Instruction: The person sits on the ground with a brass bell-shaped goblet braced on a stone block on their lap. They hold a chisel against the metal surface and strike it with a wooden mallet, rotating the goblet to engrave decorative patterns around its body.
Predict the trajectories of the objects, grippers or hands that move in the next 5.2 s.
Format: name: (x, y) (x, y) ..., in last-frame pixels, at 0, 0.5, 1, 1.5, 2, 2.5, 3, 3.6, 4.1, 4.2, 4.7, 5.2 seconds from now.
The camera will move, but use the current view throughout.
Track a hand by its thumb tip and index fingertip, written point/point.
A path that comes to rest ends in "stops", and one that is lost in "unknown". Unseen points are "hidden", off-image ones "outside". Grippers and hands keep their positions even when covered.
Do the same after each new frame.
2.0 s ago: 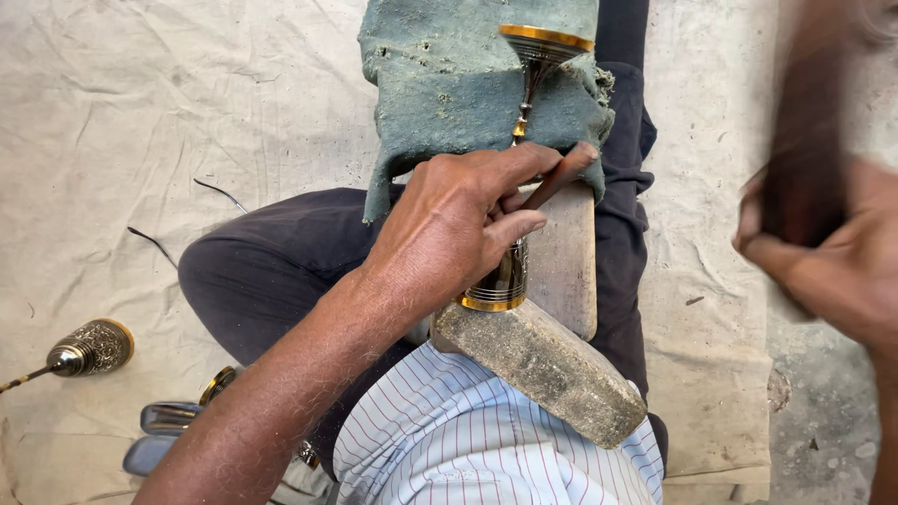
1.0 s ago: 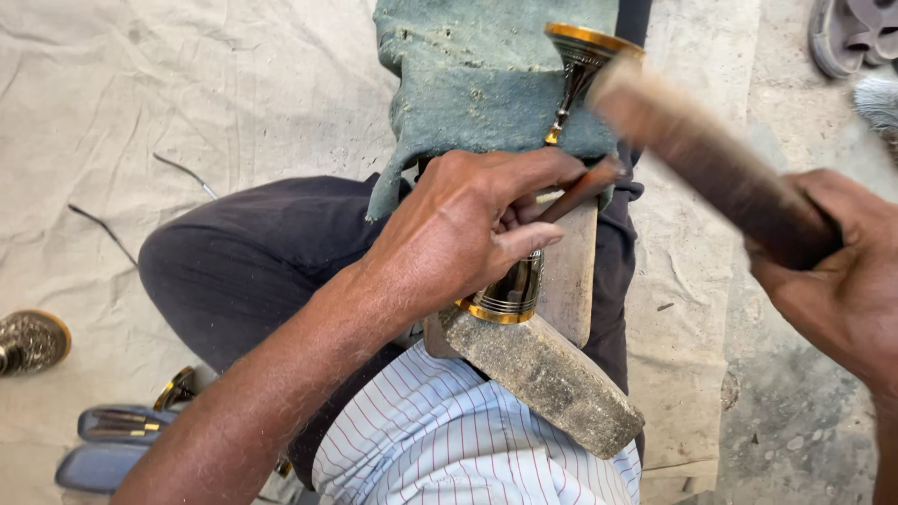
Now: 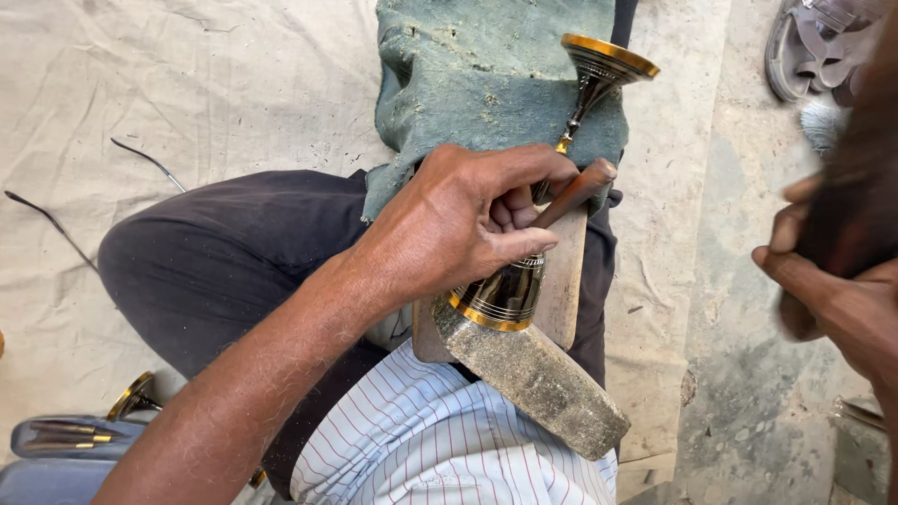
black and gold brass goblet: (516, 274) (513, 269) (514, 266) (505, 243) (515, 274) (520, 277) (518, 283) (517, 281) (515, 281) (513, 277) (513, 274) (505, 260)
small engraving chisel: (570, 198) (565, 194) (559, 189) (449, 245) (536, 198) (572, 195) (575, 202) (575, 202) (576, 201) (578, 198) (574, 198) (520, 210)
wooden stick mallet: (859, 189) (865, 234) (848, 265) (569, 249) (668, 189) (726, 168) (769, 181) (708, 202) (718, 195) (773, 158) (833, 232) (658, 195)
left hand: (552, 250)/(579, 176) (544, 250)/(570, 172) (543, 246)/(569, 170) (454, 281)/(457, 226) (530, 252)/(544, 181) (556, 248)/(571, 186) (557, 251)/(571, 196) (555, 251)/(579, 185) (556, 249)/(579, 184) (563, 246)/(591, 180) (558, 248)/(586, 181) (513, 254)/(529, 183)
right hand: (770, 248)/(796, 206) (795, 229)/(826, 188) (795, 228)/(826, 205) (574, 347)/(570, 317) (628, 301)/(639, 275) (718, 264)/(711, 250) (714, 263)/(706, 251) (735, 263)/(740, 245) (756, 255)/(755, 236) (761, 260)/(762, 240) (756, 250)/(768, 243) (751, 270)/(755, 231)

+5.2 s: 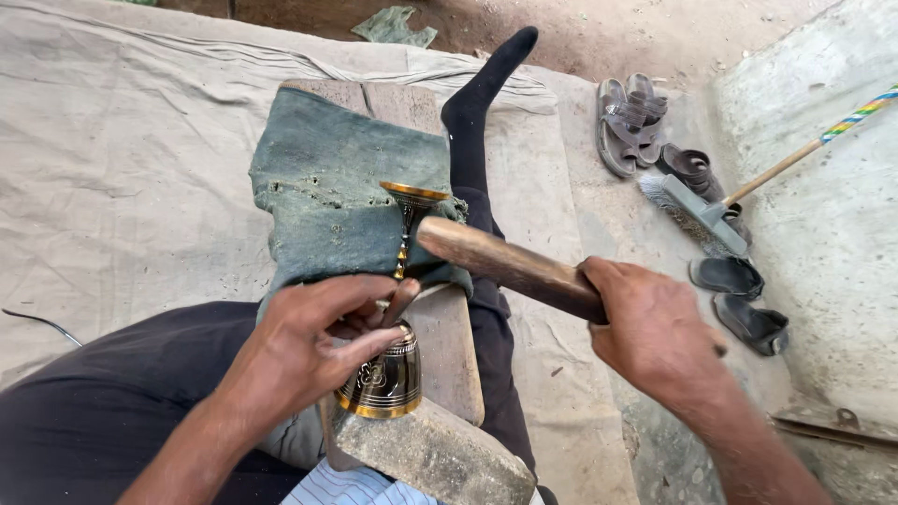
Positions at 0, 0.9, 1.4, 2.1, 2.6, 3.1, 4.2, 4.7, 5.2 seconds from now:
black and gold brass goblet: (390, 351) (383, 337) (388, 320) (392, 331) (391, 325) (390, 326) (390, 325) (382, 325) (389, 323)
small engraving chisel: (396, 306) (378, 359) (332, 332) (370, 350) (432, 366) (426, 363) (414, 360) stops
wooden stick mallet: (522, 271) (399, 317) (447, 298) (591, 333) (568, 330) (554, 322) (543, 303) (508, 342) (592, 298)
left hand: (396, 345)/(400, 282) (368, 373)/(374, 347) (356, 358)/(343, 325) (388, 382)/(379, 332) (428, 391)/(432, 350) (422, 389)/(431, 349) (414, 386)/(415, 342) (410, 388)/(408, 342) (408, 389)/(413, 339)
right hand: (606, 318)/(597, 286) (436, 377)/(420, 346) (450, 352)/(444, 323) (562, 440)/(557, 362) (550, 415)/(565, 380) (560, 377)/(572, 345) (548, 378)/(551, 341) (564, 380)/(554, 349) (599, 386)/(581, 350)

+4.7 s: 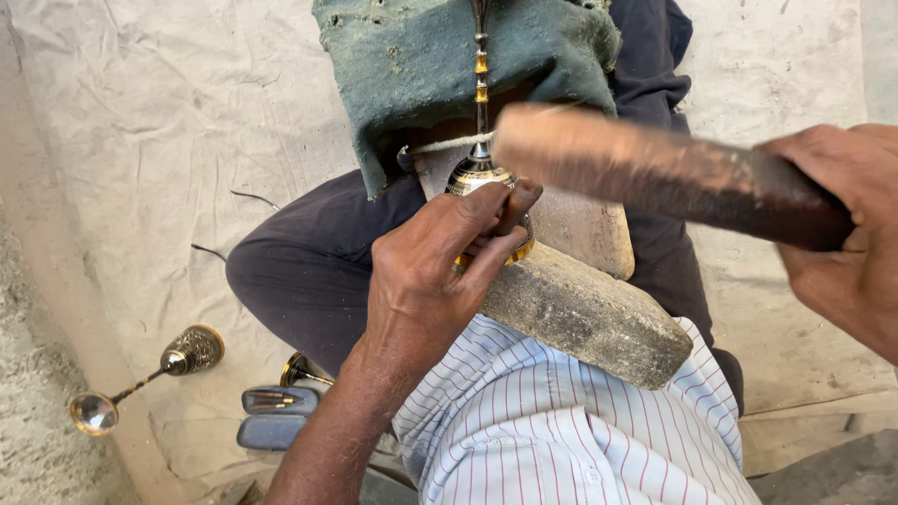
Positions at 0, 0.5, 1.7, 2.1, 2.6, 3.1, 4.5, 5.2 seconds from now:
black and gold brass goblet: (478, 168) (484, 163) (487, 162) (487, 166) (493, 160) (497, 163) (503, 165) (501, 183)
small engraving chisel: (515, 208) (517, 207) (510, 201) (510, 200) (508, 200) (504, 198) (467, 198) (465, 233)
wooden stick mallet: (673, 175) (850, 84) (715, 142) (728, 131) (800, 37) (708, 108) outside (526, 129)
left hand: (521, 237)/(509, 184) (517, 239)/(512, 180) (520, 234)/(500, 174) (522, 237)/(500, 176) (514, 239)/(500, 175) (511, 240)/(494, 178) (488, 232)/(465, 172) (470, 257)/(459, 217)
right hand: (766, 221)/(751, 177) (837, 228)/(808, 176) (833, 183)/(811, 131) (838, 170)/(829, 132) (813, 159)/(824, 108) (794, 137)/(789, 80) (745, 99)/(733, 67) (581, 244)/(569, 213)

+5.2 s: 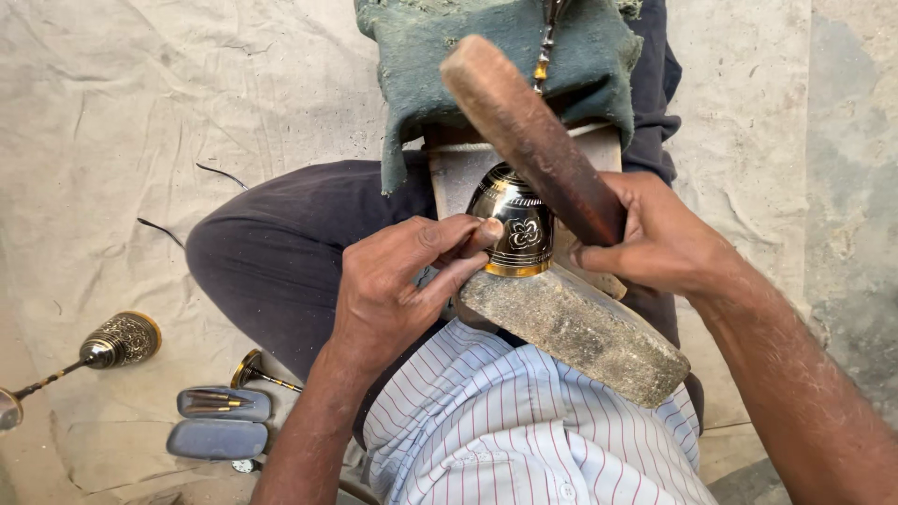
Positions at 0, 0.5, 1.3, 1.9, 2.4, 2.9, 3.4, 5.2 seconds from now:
black and gold brass goblet: (514, 194) (519, 172) (516, 174) (504, 178) (514, 172) (516, 172) (518, 174) (517, 164)
small engraving chisel: (480, 240) (543, 221) (542, 220) (542, 226) (541, 221) (542, 216) (537, 217) (466, 182)
wooden stick mallet: (537, 144) (723, 128) (668, 207) (665, 203) (701, 139) (716, 139) (696, 176) hidden
left hand: (480, 265)/(478, 223) (547, 257)/(550, 201) (546, 248)/(542, 196) (538, 256)/(541, 192) (541, 248)/(538, 198) (542, 246)/(542, 195) (542, 247)/(540, 193) (478, 220)/(468, 174)
right hand: (578, 262)/(569, 231) (624, 222)/(642, 201) (773, 253)/(765, 215) (746, 232)/(749, 190) (742, 235)/(749, 193) (755, 229)/(745, 190) (782, 226)/(759, 201) unknown

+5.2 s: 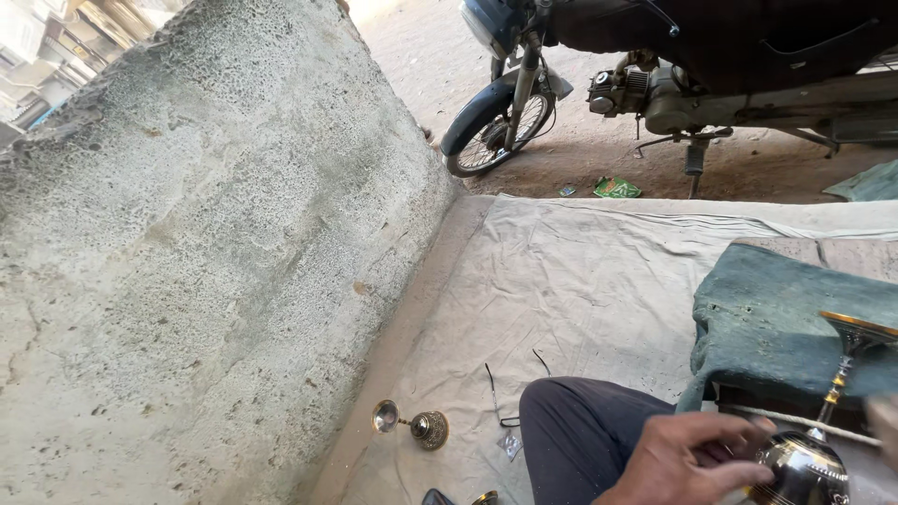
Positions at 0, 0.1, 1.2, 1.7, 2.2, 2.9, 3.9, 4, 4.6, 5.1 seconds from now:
black and gold brass goblet: (811, 449) (809, 446) (814, 447) (802, 446) (810, 445) (785, 441) (794, 448) (816, 404) (813, 450) (807, 452)
small engraving chisel: (751, 440) (725, 413) (831, 497) (825, 495) (827, 493) (812, 500) (808, 490) (808, 493) (830, 496) (814, 495)
left hand: (756, 477)/(754, 436) (756, 451)/(741, 426) outside/(842, 480) outside/(830, 478) outside/(836, 473) outside/(832, 477) outside/(814, 472) outside/(815, 472) outside/(823, 487) outside/(816, 470)

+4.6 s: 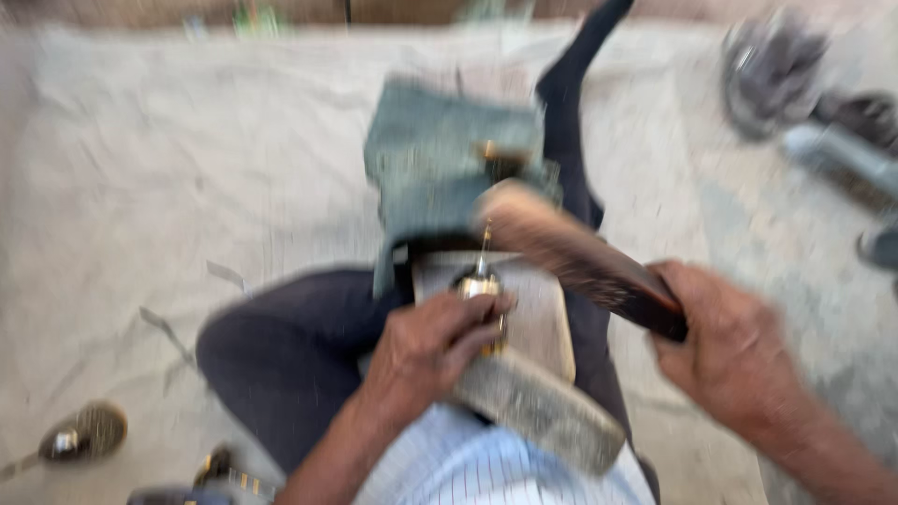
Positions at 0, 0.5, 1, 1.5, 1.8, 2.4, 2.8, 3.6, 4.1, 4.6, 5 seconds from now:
black and gold brass goblet: (481, 278) (478, 281) (480, 277) (491, 325) (480, 282) (491, 299) (490, 317) (489, 282) (495, 303) (487, 285) (485, 297)
small engraving chisel: (497, 310) (487, 315) (479, 313) (473, 321) (470, 314) (470, 310) (464, 315) (465, 304) (470, 305) (458, 300) (431, 297)
wooden stick mallet: (586, 260) (546, 264) (553, 213) (536, 289) (523, 247) (536, 267) (545, 283) (557, 210) (559, 271) (598, 265) (553, 311)
left hand: (493, 335)/(492, 306) (491, 337)/(486, 295) (485, 340)/(478, 296) (482, 341)/(470, 305) (477, 342)/(468, 302) (477, 340)/(467, 300) (474, 337)/(460, 301) (474, 336)/(465, 291) (476, 333)/(465, 295) (464, 328)/(456, 282) (444, 326)/(436, 280)
right hand: (655, 321)/(655, 275) (639, 321)/(634, 285) (625, 310)/(619, 273) (633, 319)/(621, 278) (623, 309)/(614, 271) (642, 318)/(621, 268) (647, 309)/(626, 261) (641, 299)/(618, 255) (652, 291)/(627, 248) (682, 287)/(673, 268) (575, 396)/(559, 341)

